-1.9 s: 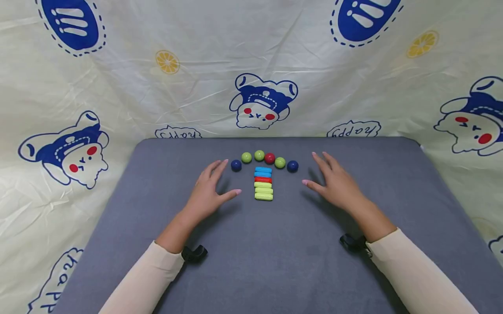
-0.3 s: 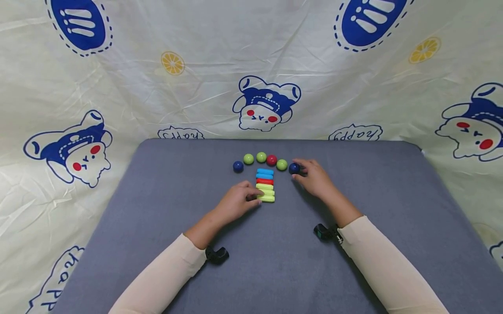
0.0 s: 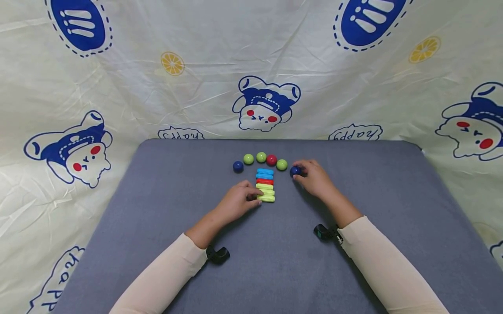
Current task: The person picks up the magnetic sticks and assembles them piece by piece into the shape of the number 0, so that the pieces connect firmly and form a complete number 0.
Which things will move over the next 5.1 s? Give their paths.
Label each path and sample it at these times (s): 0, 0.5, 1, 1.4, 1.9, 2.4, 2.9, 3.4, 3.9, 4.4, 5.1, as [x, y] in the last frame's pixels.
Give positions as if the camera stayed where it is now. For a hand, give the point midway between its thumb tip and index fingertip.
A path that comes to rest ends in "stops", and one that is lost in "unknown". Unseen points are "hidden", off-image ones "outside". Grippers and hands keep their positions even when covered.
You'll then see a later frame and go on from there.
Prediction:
dark blue magnetic ball: [296, 172] [296, 179] [292, 188] [289, 196] [283, 201] stops
left hand: [271, 198] [271, 199] [272, 198] [271, 199] [270, 199] [271, 200] [272, 199] [261, 180] [247, 165] [248, 165] [248, 172]
right hand: [302, 170] [302, 178] [298, 187] [295, 193] [290, 199] stops

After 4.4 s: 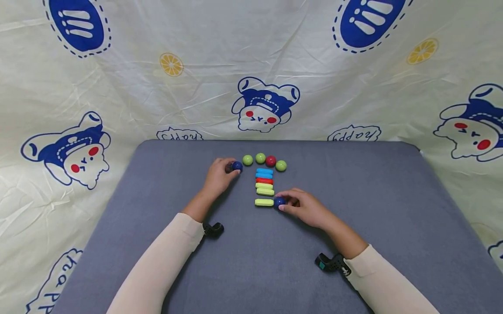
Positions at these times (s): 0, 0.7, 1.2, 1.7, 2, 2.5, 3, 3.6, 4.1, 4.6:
dark blue magnetic ball: [237, 167] [238, 174] [242, 187] [244, 195] [245, 199] [248, 201] [248, 201] hidden hidden hidden
left hand: [247, 166] [247, 173] [252, 185] [254, 194] [255, 197] [258, 199] [259, 198] [269, 188] [271, 191] [271, 192]

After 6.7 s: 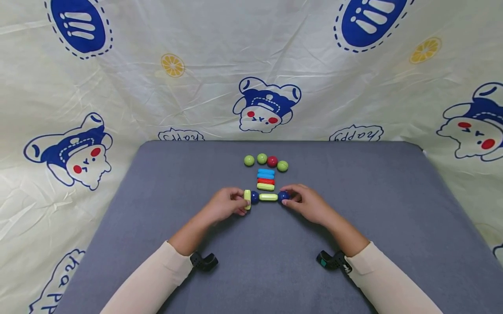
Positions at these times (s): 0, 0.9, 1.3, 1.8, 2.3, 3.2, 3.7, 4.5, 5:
yellow-green magnetic stick: [248, 200] [250, 212] stops
left hand: [259, 201] [261, 212] [261, 210] [260, 202] [264, 196] stops
right hand: [290, 195] [290, 195] [290, 195] [290, 195] [290, 196] [293, 181] [294, 166] [291, 164] [289, 164]

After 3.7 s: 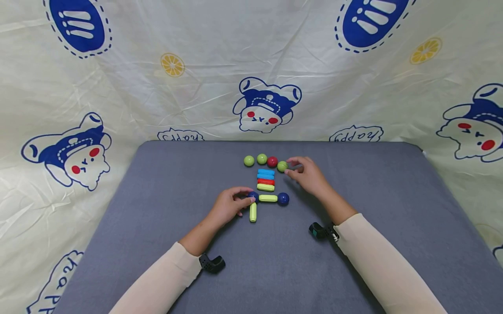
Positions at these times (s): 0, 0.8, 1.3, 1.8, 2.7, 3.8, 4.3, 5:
green magnetic ball: [282, 167] [283, 166] [282, 165] [275, 177] [260, 218] [252, 228] stops
right hand: [294, 166] [291, 165] [289, 164] [283, 177] [268, 218] [259, 226] [265, 217] [286, 193]

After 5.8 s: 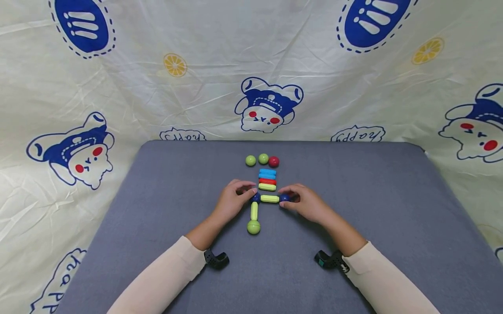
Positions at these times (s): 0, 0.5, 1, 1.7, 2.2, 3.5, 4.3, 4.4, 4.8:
yellow-green magnetic stick: [254, 211] [254, 211] [253, 212] [253, 213] [254, 209] [254, 201] stops
yellow-green magnetic stick: [267, 187] [267, 187] [267, 187] [264, 186] [258, 181] [247, 215] [251, 232] stops
green magnetic ball: [253, 227] [253, 226] [251, 228] [253, 230] [253, 226] [254, 216] stops
left hand: [265, 187] [270, 184] [272, 187] [268, 185] [263, 177] [258, 197] [262, 214] stops

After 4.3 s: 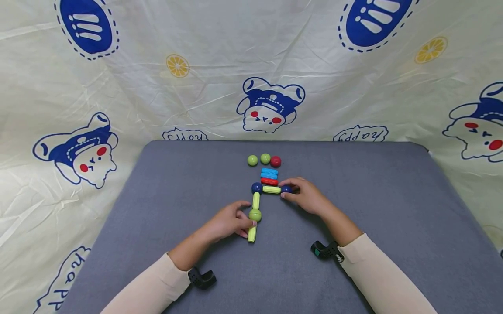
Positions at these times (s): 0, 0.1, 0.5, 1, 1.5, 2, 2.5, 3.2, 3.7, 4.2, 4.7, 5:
green magnetic ball: [252, 160] [252, 160] [252, 160] [252, 160] [252, 160] [252, 160] [252, 160] [252, 160] [252, 160] [252, 163] [249, 166] [248, 170]
left hand: [263, 213] [264, 214] [265, 216] [266, 217] [261, 206] [255, 177] [256, 164] [261, 160] [264, 158] [264, 162] [261, 165] [260, 169]

